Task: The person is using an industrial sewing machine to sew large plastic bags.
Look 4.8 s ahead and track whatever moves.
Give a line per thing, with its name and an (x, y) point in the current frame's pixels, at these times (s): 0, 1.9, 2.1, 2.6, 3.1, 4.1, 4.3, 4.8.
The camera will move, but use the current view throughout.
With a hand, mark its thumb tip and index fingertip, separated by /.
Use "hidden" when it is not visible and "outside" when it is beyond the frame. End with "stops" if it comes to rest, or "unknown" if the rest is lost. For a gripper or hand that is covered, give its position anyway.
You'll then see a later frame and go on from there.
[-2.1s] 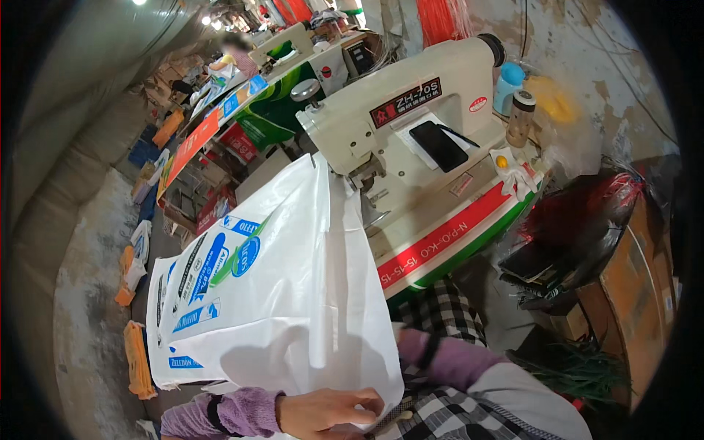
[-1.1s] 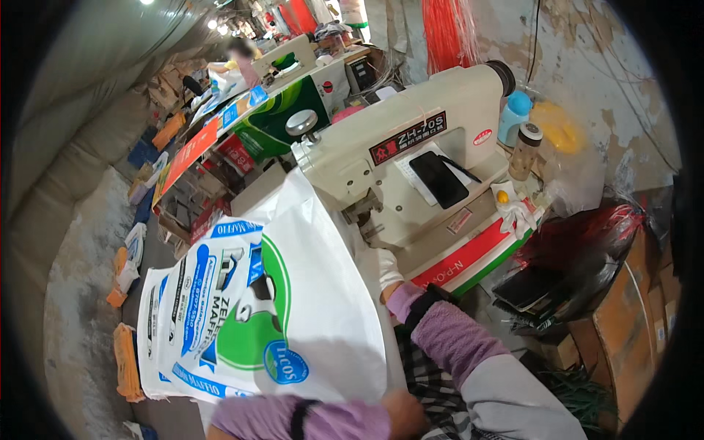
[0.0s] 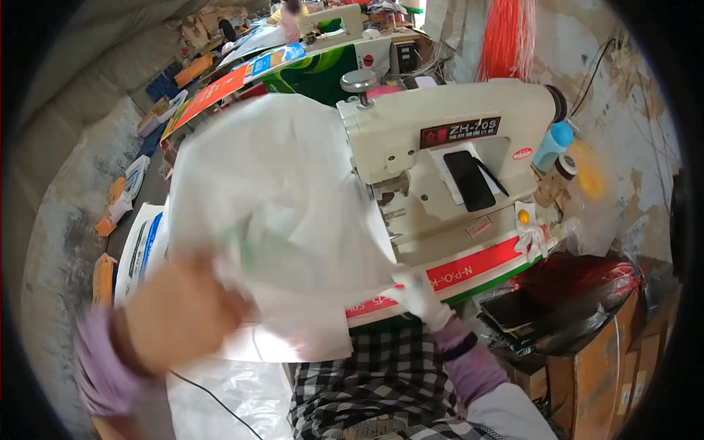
white woven plastic bag with cow print: (275, 214) (133, 231) (108, 372) (189, 333) (181, 435) (219, 417) (217, 413) (206, 400)
left hand: (231, 315)/(240, 305) (36, 274)/(36, 264) (97, 401)/(99, 382) (171, 418)/(168, 413) outside outside outside (272, 438)/(262, 430)
right hand: (380, 294)/(394, 291) (463, 240)/(444, 231) (311, 421)/(296, 412) (278, 279)/(256, 264) (252, 366)/(238, 361) (297, 337)/(289, 332) (299, 341)/(292, 333) (300, 368)/(296, 360)

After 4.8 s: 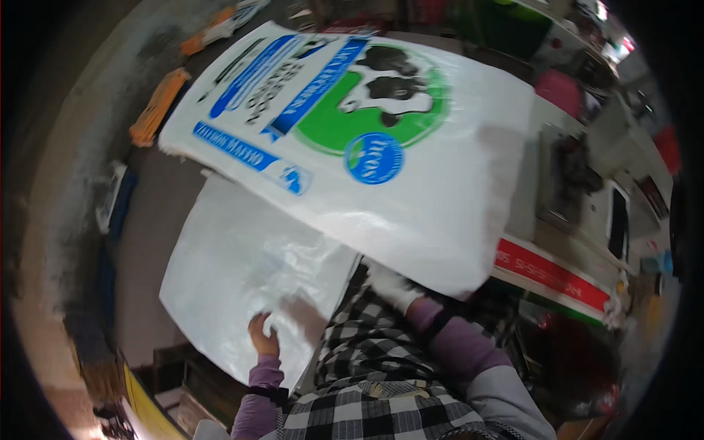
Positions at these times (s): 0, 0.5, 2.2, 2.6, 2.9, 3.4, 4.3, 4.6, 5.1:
white woven plastic bag with cow print: (347, 126) (360, 122) (359, 177) (310, 196) (384, 158) (447, 200) (419, 156) (425, 164) (444, 179)
left hand: (275, 332)/(271, 318) (444, 244)/(442, 236) (283, 364)/(299, 348) (136, 175)/(147, 159) (427, 47)/(442, 42) (523, 150)/(532, 155) (414, 341)/(411, 334) (432, 385)/(439, 373) (475, 285)/(502, 264)
right hand: (364, 276)/(363, 265) (417, 331)/(414, 319) (533, 203)/(547, 191) (442, 351)/(430, 340) (508, 316)/(515, 297) (485, 370)/(488, 360) (501, 238)/(500, 223) (501, 275)/(504, 257) (478, 363)/(495, 329)

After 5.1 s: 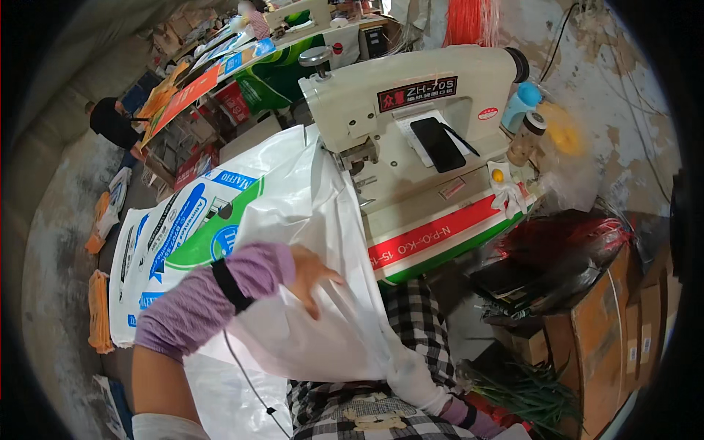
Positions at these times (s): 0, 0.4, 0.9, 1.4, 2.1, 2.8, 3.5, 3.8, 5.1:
white woven plastic bag with cow print: (286, 253) (280, 214) (267, 236) (254, 270) (249, 235) (240, 212) (142, 256) (123, 334) (203, 415)
left hand: (320, 318)/(346, 283) (242, 217)/(250, 205) (332, 339)/(345, 333) outside (257, 210)/(242, 196) (209, 282)/(199, 275) (48, 240)/(48, 245) (76, 384)/(80, 357) outside
right hand: (391, 364)/(386, 329) (377, 278)/(373, 250) (363, 284)/(369, 258) (349, 336)/(339, 318) (362, 312)/(377, 306) (329, 320)/(327, 321) (427, 270)/(426, 257) (305, 396)/(297, 385) (284, 329)/(271, 323)

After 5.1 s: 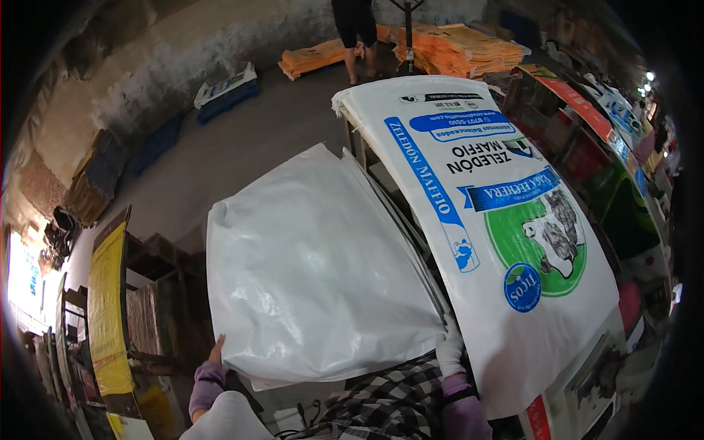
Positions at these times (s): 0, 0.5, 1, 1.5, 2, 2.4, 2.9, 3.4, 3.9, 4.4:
white woven plastic bag with cow print: (319, 275) (331, 280) (276, 218) (309, 265) (332, 275) (330, 277) (344, 289) (345, 273) stops
white woven plastic bag with cow print: (512, 214) (512, 214) (512, 214) (512, 214) (512, 214) (512, 214) (512, 214) (512, 214) (516, 231) (525, 230)
left hand: (220, 333)/(231, 333) (258, 256)/(255, 249) (122, 221)/(120, 217) (219, 328)/(221, 336) (212, 283)/(220, 285) (226, 349)/(236, 349) (273, 379)/(270, 356) (370, 358)/(385, 350) (524, 368)/(524, 365) (533, 344)/(531, 345)
right hand: (442, 331)/(446, 314) (450, 342)/(451, 329) (425, 298)/(423, 280) (440, 318)/(440, 303) (457, 332)/(458, 322) (438, 319)/(441, 314) (441, 319)/(453, 314) (433, 346)/(439, 340) (488, 427)/(492, 420) (555, 381)/(569, 374)

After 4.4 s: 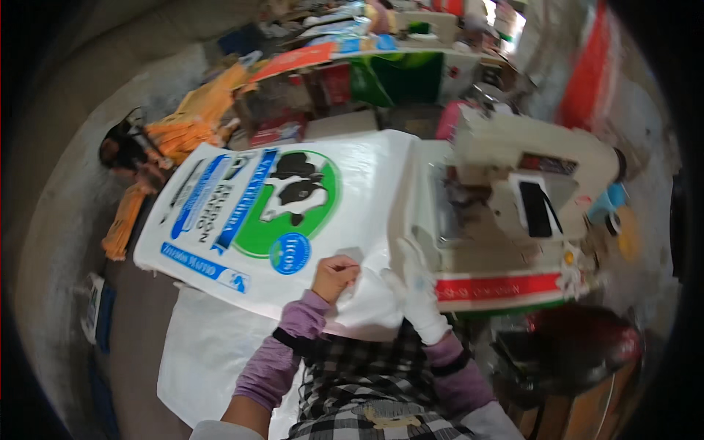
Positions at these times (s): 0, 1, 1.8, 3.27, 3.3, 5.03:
white woven plastic bag with cow print: (280, 214) (284, 217) (293, 227) (314, 232) (311, 232) (356, 217)
left hand: (362, 268)/(362, 270) (355, 264)/(351, 264) (383, 342)/(376, 338) (405, 179)/(415, 174) (403, 176)/(413, 171) (385, 390)/(377, 375)
right hand: (399, 273)/(408, 254) (404, 299)/(408, 289) (379, 335)/(374, 321) (448, 287)/(446, 279) (448, 293)/(446, 284) (449, 237)/(450, 226)

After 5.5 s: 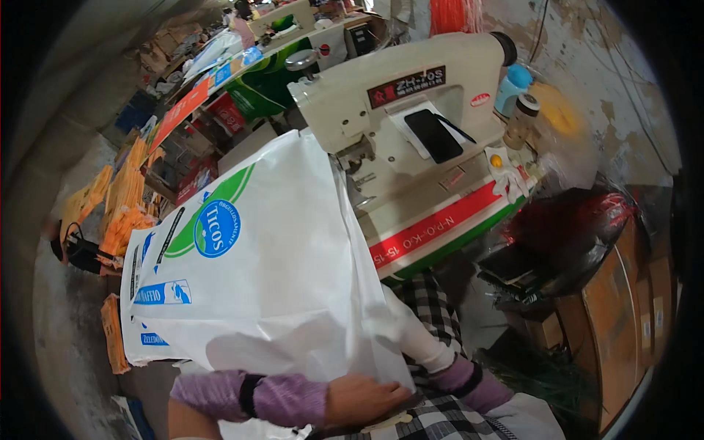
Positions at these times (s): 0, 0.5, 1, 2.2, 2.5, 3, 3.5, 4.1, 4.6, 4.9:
white woven plastic bag with cow print: (275, 264) (278, 257) (281, 254) (262, 237) (256, 243) (278, 256) (276, 273) (272, 245) (251, 228) (253, 243)
left hand: (389, 409)/(388, 401) (392, 333)/(368, 344) (383, 341)/(380, 346) (303, 387)/(295, 385) (232, 370)/(234, 364) (356, 324)/(362, 312) (352, 424)/(340, 422) (331, 277)/(321, 273) (291, 369)/(293, 358) (161, 244)/(162, 251)
right hand: (374, 315)/(367, 289) (394, 357)/(393, 352) (358, 265)/(357, 259) (362, 212)/(361, 197) (363, 261)/(367, 234) (407, 380)/(404, 374) (377, 343)/(363, 325) (397, 362)/(401, 353) (355, 307)/(363, 305) (362, 326)/(348, 315)

